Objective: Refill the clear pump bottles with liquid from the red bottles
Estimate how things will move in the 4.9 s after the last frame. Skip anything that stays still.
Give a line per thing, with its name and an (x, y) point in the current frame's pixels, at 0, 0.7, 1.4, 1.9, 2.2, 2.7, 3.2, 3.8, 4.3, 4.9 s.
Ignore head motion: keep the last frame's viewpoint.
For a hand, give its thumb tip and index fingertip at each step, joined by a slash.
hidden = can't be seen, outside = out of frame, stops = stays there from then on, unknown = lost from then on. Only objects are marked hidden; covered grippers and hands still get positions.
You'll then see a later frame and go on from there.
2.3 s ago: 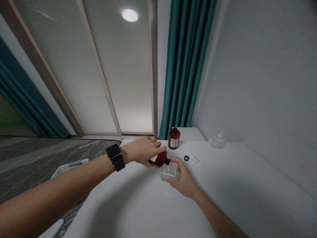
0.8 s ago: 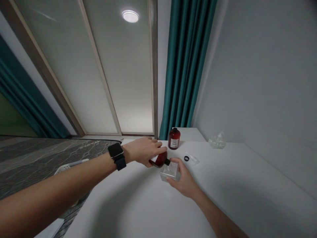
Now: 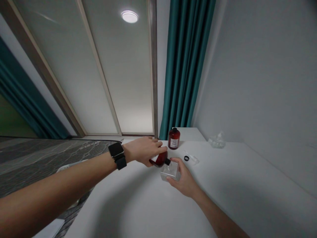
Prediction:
red bottle with white label: (159, 157) (159, 157) (159, 157) (160, 157) (159, 157) (161, 157) (161, 156) (162, 155) (149, 156) (150, 157)
left hand: (155, 163)/(164, 152) (155, 163)/(164, 152) (155, 163)/(164, 152) (155, 163)/(164, 153) (156, 163)/(164, 152) (157, 164)/(165, 152) (158, 163)/(166, 151) (162, 165)/(166, 148) (155, 159)/(148, 146) (155, 159)/(148, 146)
right hand: (168, 177)/(170, 160) (168, 177)/(171, 160) (168, 178)/(170, 160) (168, 178)/(170, 160) (168, 178)/(171, 160) (169, 177)/(172, 159) (169, 177)/(172, 159) (169, 175)/(174, 154) stops

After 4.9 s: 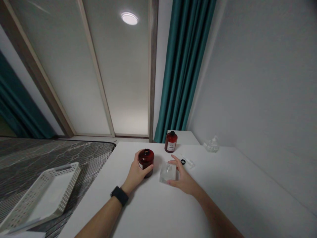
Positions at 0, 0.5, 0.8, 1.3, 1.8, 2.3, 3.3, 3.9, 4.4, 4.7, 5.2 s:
red bottle with white label: (146, 162) (147, 160) (146, 160) (147, 160) (147, 159) (147, 159) (148, 160) (152, 169) (153, 170) stops
clear square pump bottle: (168, 173) (168, 174) (168, 174) (169, 173) (169, 173) (169, 173) (168, 166) stops
small black bottle cap: (183, 161) (183, 161) (183, 161) (183, 161) (184, 162) (172, 164) (166, 162) (175, 164) (170, 162) (162, 154) (154, 155)
left hand: (152, 164)/(145, 150) (151, 165)/(146, 150) (150, 163)/(140, 146) (147, 161)/(142, 149) (150, 160)/(142, 149) (149, 160)/(141, 149) (150, 161)/(143, 149) (152, 172)/(151, 155) (155, 174)/(150, 156) (150, 169)/(152, 157) (154, 170)/(151, 159)
right hand: (167, 182)/(171, 157) (169, 179)/(171, 157) (170, 179)/(171, 158) (187, 160)/(184, 155) (184, 164)/(183, 161) (172, 168)/(172, 163) (167, 166)/(165, 160) (177, 169)/(174, 163) (172, 166)/(170, 163) (166, 159)/(167, 157) (159, 157)/(155, 154)

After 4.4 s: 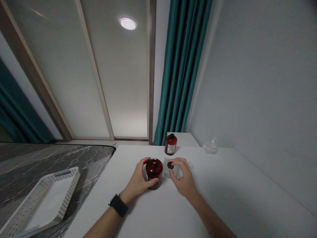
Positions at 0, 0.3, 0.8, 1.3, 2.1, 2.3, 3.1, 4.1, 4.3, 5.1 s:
small black bottle cap: (170, 165) (163, 158) (156, 159) (156, 160) (158, 160) stops
left hand: (155, 178)/(151, 159) (151, 172)/(152, 160) (155, 173)/(151, 162) (156, 174)/(152, 161) (157, 174)/(153, 162) stops
right hand: (173, 169)/(171, 166) (166, 162)/(167, 160) (159, 160)/(156, 157) (160, 162)/(157, 162) (160, 164)/(160, 163) (162, 163)/(160, 164) (163, 160)/(157, 161) (163, 163)/(159, 160) (161, 164)/(157, 163) (162, 164)/(155, 163)

